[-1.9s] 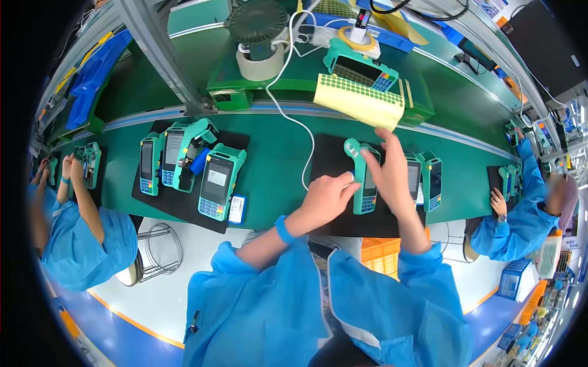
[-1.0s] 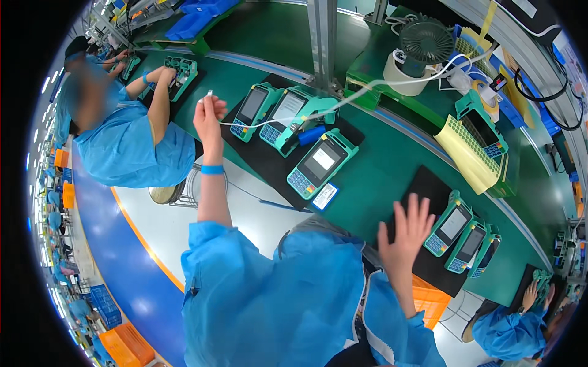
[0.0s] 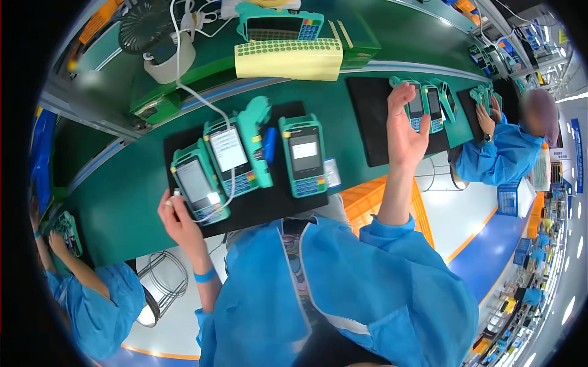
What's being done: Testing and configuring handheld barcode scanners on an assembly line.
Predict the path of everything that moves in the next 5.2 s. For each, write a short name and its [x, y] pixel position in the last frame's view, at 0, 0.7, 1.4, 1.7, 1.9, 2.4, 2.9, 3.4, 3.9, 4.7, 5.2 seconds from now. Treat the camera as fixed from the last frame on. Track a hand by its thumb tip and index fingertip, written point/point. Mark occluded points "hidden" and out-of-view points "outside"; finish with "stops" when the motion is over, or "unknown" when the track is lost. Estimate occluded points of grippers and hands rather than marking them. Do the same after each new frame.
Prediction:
white USB cable: [221, 113] [487, 145] [492, 152] [480, 155] [476, 156] [484, 159] [474, 145] [485, 138] [485, 159] [464, 138] [489, 150]
green handheld scanner: [304, 156] [304, 156] [304, 156] [472, 187] [478, 188] [486, 191] [487, 189] [499, 189] [505, 193] [496, 189] [493, 184]
green handheld scanner: [256, 139] [451, 157] [447, 169] stops
green handheld scanner: [198, 183] [364, 177] stops
black mat: [266, 204] [486, 232] stops
left hand: [174, 200]/[180, 198] [455, 186]/[452, 174] [470, 198]/[470, 192] [496, 201]/[491, 203] [500, 203]/[495, 208] [504, 205]/[497, 212] [500, 201]/[493, 204] [511, 199]/[503, 203] [518, 205]/[512, 207] [500, 198]/[493, 199] [487, 200]/[485, 197]
right hand: [430, 111]/[411, 87] [485, 190]/[499, 169] [486, 219]/[505, 196] [481, 216]/[505, 193] [487, 217]/[510, 195] [492, 218]/[513, 197] [512, 194]/[516, 186] [528, 130]/[531, 127] [520, 175]/[518, 174] [500, 209]/[516, 185] [482, 217]/[503, 190]

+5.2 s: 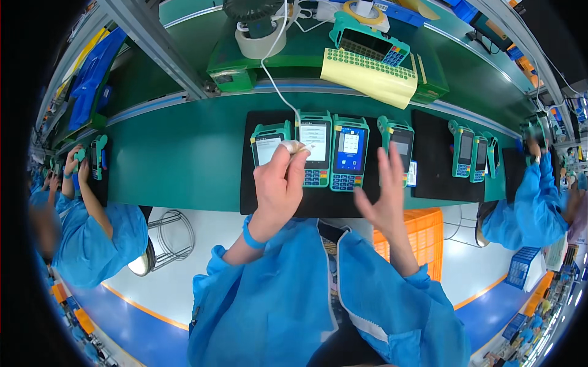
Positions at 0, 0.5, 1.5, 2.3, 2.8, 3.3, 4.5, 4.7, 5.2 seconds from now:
white USB cable: [278, 93] [290, 114] [289, 97] [283, 94] [286, 113] [278, 101] [202, 149] [208, 141] [211, 116]
green handheld scanner: [349, 153] [360, 164] [359, 157] [368, 159] [376, 164] [354, 160] stops
green handheld scanner: [314, 150] [314, 150] [314, 150] [314, 150] [314, 150] [314, 150] [308, 170] [314, 169] [317, 165]
left hand: [303, 155]/[303, 151] [341, 180]/[333, 184] [346, 165]/[338, 173] [362, 173]/[350, 177] [384, 188]/[371, 188] [328, 179]/[319, 185] [259, 199]/[261, 206] [274, 200]/[268, 206] [286, 185]/[283, 197]
right hand: [359, 190]/[381, 150] [343, 206]/[376, 166] [366, 181]/[381, 147] [412, 86]/[410, 81] [372, 143]/[372, 133] [332, 196]/[354, 156] [273, 225]/[285, 186] [282, 225]/[296, 186] [405, 94]/[407, 80]

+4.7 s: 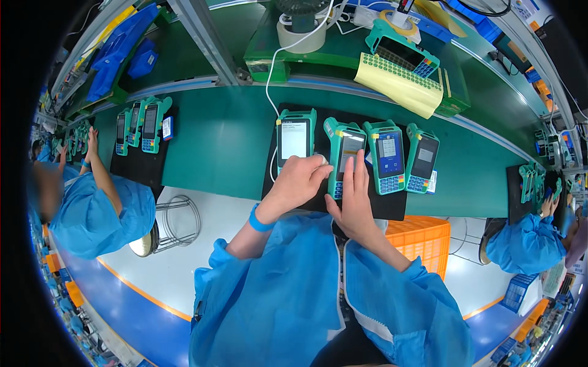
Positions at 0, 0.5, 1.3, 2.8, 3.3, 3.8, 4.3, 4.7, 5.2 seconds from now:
white USB cable: [273, 106] [285, 81] [263, 90] [358, 42] [428, 64] [454, 70] [463, 80] [460, 76] [413, 67]
green handheld scanner: [423, 160] [423, 160] [423, 160] [423, 160] [502, 148] [474, 154] stops
green handheld scanner: [388, 157] [388, 157] [388, 157] [388, 157] [481, 143] [457, 148] stops
green handheld scanner: [346, 158] [348, 154] [352, 152] [359, 121] [432, 126] [437, 141] stops
green handheld scanner: [295, 143] [295, 143] [295, 143] [295, 143] [392, 122] [409, 115] [416, 128] [418, 134] [410, 134]
black mat: [320, 202] [320, 202] [320, 202] [320, 202] [473, 161] [508, 176] stops
left hand: [330, 168]/[322, 174] [347, 153]/[341, 165] [355, 156]/[342, 159] [363, 113]/[360, 114] [453, 128]/[451, 127] [472, 137]/[470, 138] [483, 137]/[481, 146] [483, 143]/[479, 151] [450, 129]/[448, 138]
right hand: [329, 196]/[353, 156] [442, 94]/[445, 83] [363, 112]/[361, 109] [439, 135]/[455, 100] [492, 146]/[506, 125] [479, 148]/[503, 127] [484, 165]/[506, 145] [484, 169]/[505, 145] [473, 146]/[481, 128]

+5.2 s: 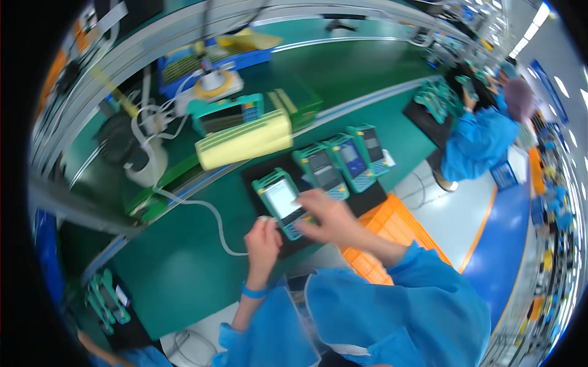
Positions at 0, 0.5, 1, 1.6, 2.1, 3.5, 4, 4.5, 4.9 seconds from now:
white USB cable: [198, 203] [159, 222] [167, 242] [194, 227] [230, 166] [282, 166] [237, 201] [215, 199] [215, 199]
green handheld scanner: [284, 202] [236, 228] [239, 248] [268, 238] [320, 181] [375, 145] stops
black mat: [308, 188] [308, 188] [308, 188] [308, 188] [356, 207] [364, 200] stops
green scanner with open back: hidden hidden hidden hidden hidden [501, 70] [477, 86] [287, 276] [242, 279]
left hand: [272, 221]/[277, 228] [227, 245]/[231, 254] [243, 257]/[238, 262] [272, 245]/[267, 247] [231, 223]/[237, 222] [313, 238]/[299, 231] [273, 264]/[257, 254] [270, 266]/[258, 239] [214, 255]/[225, 242]
right hand: [300, 223]/[298, 197] [216, 148]/[213, 140] [219, 206]/[217, 202] [245, 208]/[235, 189] [305, 224]/[304, 192] [501, 90]/[520, 86] [483, 96]/[489, 82] [275, 271]/[288, 246] [246, 273]/[244, 255]

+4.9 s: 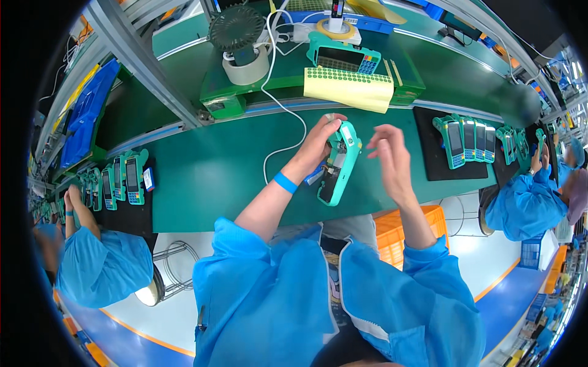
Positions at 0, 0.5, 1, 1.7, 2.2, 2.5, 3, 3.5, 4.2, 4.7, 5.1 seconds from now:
green scanner with open back: [338, 165] [335, 161] [328, 162] [330, 157] [336, 150] [335, 147] [333, 148] [337, 147] [326, 154] [328, 156] [324, 158]
left hand: [339, 120]/[347, 118] [336, 123]/[341, 120] [331, 124]/[337, 122] [333, 119]/[338, 118] [338, 110]/[343, 112] [338, 111]/[342, 112] [337, 113]/[340, 114] [342, 113]/[345, 113] [331, 118]/[335, 119] [330, 120]/[334, 121] [329, 123]/[332, 124]
right hand: [374, 143]/[375, 129] [360, 143]/[357, 126] [347, 146]/[346, 132] [348, 140]/[348, 126] [360, 130]/[359, 116] [356, 130]/[357, 116] [355, 135]/[355, 122] [353, 133]/[355, 119] [345, 135]/[344, 128] [347, 139]/[346, 133] [343, 140]/[341, 134]

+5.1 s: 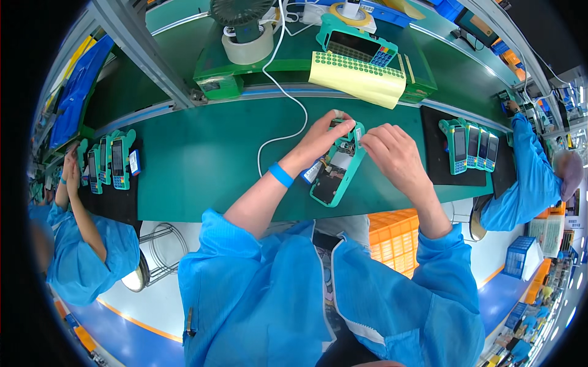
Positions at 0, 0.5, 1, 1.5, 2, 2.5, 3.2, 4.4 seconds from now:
left hand: [351, 123]/[350, 122] [353, 126]/[353, 122] [347, 126]/[349, 122] [346, 125]/[348, 124] [346, 127]/[349, 126] [346, 123]/[349, 125] [343, 120]/[353, 124] [340, 127]/[346, 126]
right hand: [368, 148]/[368, 141] [366, 147]/[368, 143] [360, 151]/[363, 143] [357, 167]/[360, 161] [359, 140]/[362, 137] [360, 138]/[362, 135] [364, 135]/[369, 129] [348, 173]/[355, 164]

